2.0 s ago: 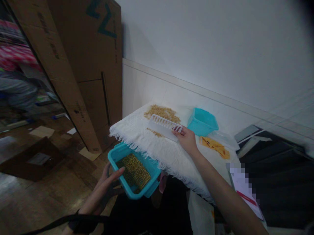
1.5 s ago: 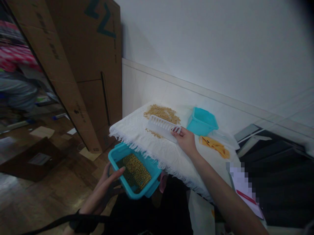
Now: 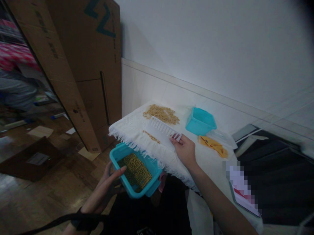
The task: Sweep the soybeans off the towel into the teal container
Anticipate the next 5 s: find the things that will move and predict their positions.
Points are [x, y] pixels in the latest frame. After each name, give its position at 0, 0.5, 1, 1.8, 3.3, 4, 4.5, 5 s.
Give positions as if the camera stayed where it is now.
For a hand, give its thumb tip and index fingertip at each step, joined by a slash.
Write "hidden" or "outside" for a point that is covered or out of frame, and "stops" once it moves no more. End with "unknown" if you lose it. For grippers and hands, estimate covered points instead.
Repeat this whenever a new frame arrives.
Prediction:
white slotted plastic scraper: [163, 132] [163, 132] [165, 133] [166, 134] [179, 148] [173, 151] [177, 144] [173, 146]
right hand: [171, 138]/[171, 139] [170, 139]/[170, 139] [171, 139]/[171, 139] [173, 139]/[173, 139] [188, 150]/[188, 148] [183, 152]/[182, 151] [184, 146]/[186, 145] [181, 147]/[182, 146]

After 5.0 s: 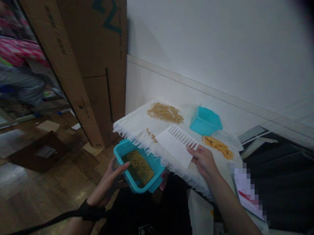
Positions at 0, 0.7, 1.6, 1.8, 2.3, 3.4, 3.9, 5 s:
white slotted plastic scraper: [177, 145] [176, 145] [178, 138] [175, 139] [172, 143] [185, 142] [171, 143] [169, 146]
right hand: [186, 146]/[186, 145] [185, 147]/[185, 146] [185, 141]/[186, 139] [182, 140]/[184, 139] [180, 144]/[181, 143] [190, 145]/[192, 143] [178, 144]/[179, 143] [176, 148]/[177, 145]

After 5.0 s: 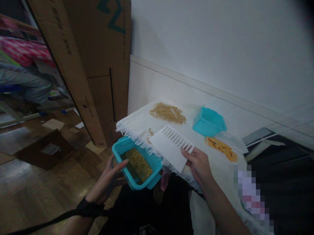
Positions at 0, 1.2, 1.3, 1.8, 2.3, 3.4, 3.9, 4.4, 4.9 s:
white slotted plastic scraper: [172, 147] [175, 140] [176, 142] [175, 143] [173, 141] [164, 144] [174, 135] [173, 138] [173, 139]
right hand: [180, 149]/[180, 146] [182, 143]/[184, 140] [183, 144]/[184, 142] [182, 146]/[183, 143] [180, 143]/[181, 141] [174, 145]/[174, 142] [179, 137]/[182, 136] [179, 140]/[182, 139] [179, 141]/[181, 140]

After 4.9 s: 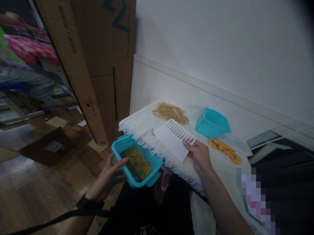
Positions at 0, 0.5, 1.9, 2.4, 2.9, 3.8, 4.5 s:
teal plastic container with soybeans: [137, 161] [137, 161] [137, 160] [136, 159] [135, 160] [137, 169] [138, 170]
white slotted plastic scraper: [175, 139] [173, 140] [170, 133] [164, 130] [171, 141] [193, 129] [193, 123]
left hand: [130, 157]/[120, 149] [129, 156]/[120, 148] [128, 156]/[119, 148] [127, 155]/[118, 147] [128, 155]/[121, 147] [130, 164]/[121, 154] [131, 164]/[123, 155]
right hand: [181, 141]/[183, 140] [180, 142]/[182, 140] [176, 135]/[179, 133] [170, 133]/[173, 130] [181, 145]/[182, 142] [200, 136]/[200, 134] [200, 125]/[203, 124]

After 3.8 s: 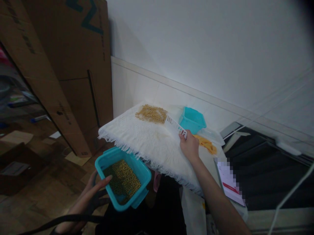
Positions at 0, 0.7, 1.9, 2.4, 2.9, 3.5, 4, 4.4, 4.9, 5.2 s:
white slotted plastic scraper: [175, 129] [175, 123] [171, 123] [171, 124] [170, 130] [163, 123] [174, 123] [170, 132] [173, 139] [153, 130]
right hand: [181, 134]/[181, 132] [181, 125]/[183, 123] [177, 125]/[181, 124] [176, 125]/[180, 125] [177, 134]/[178, 133] [170, 126]/[172, 125] [180, 126]/[182, 124] [175, 139]/[176, 137] [175, 147]/[175, 144] [155, 144]/[152, 140]

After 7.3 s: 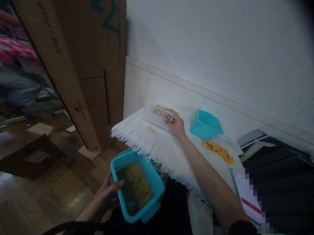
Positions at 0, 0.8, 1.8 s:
teal plastic container with soybeans: [137, 185] [142, 192] [149, 195]
white slotted plastic scraper: hidden [153, 125] [161, 117]
left hand: [126, 177]/[116, 168] [129, 181]/[119, 168] [138, 187]/[128, 173]

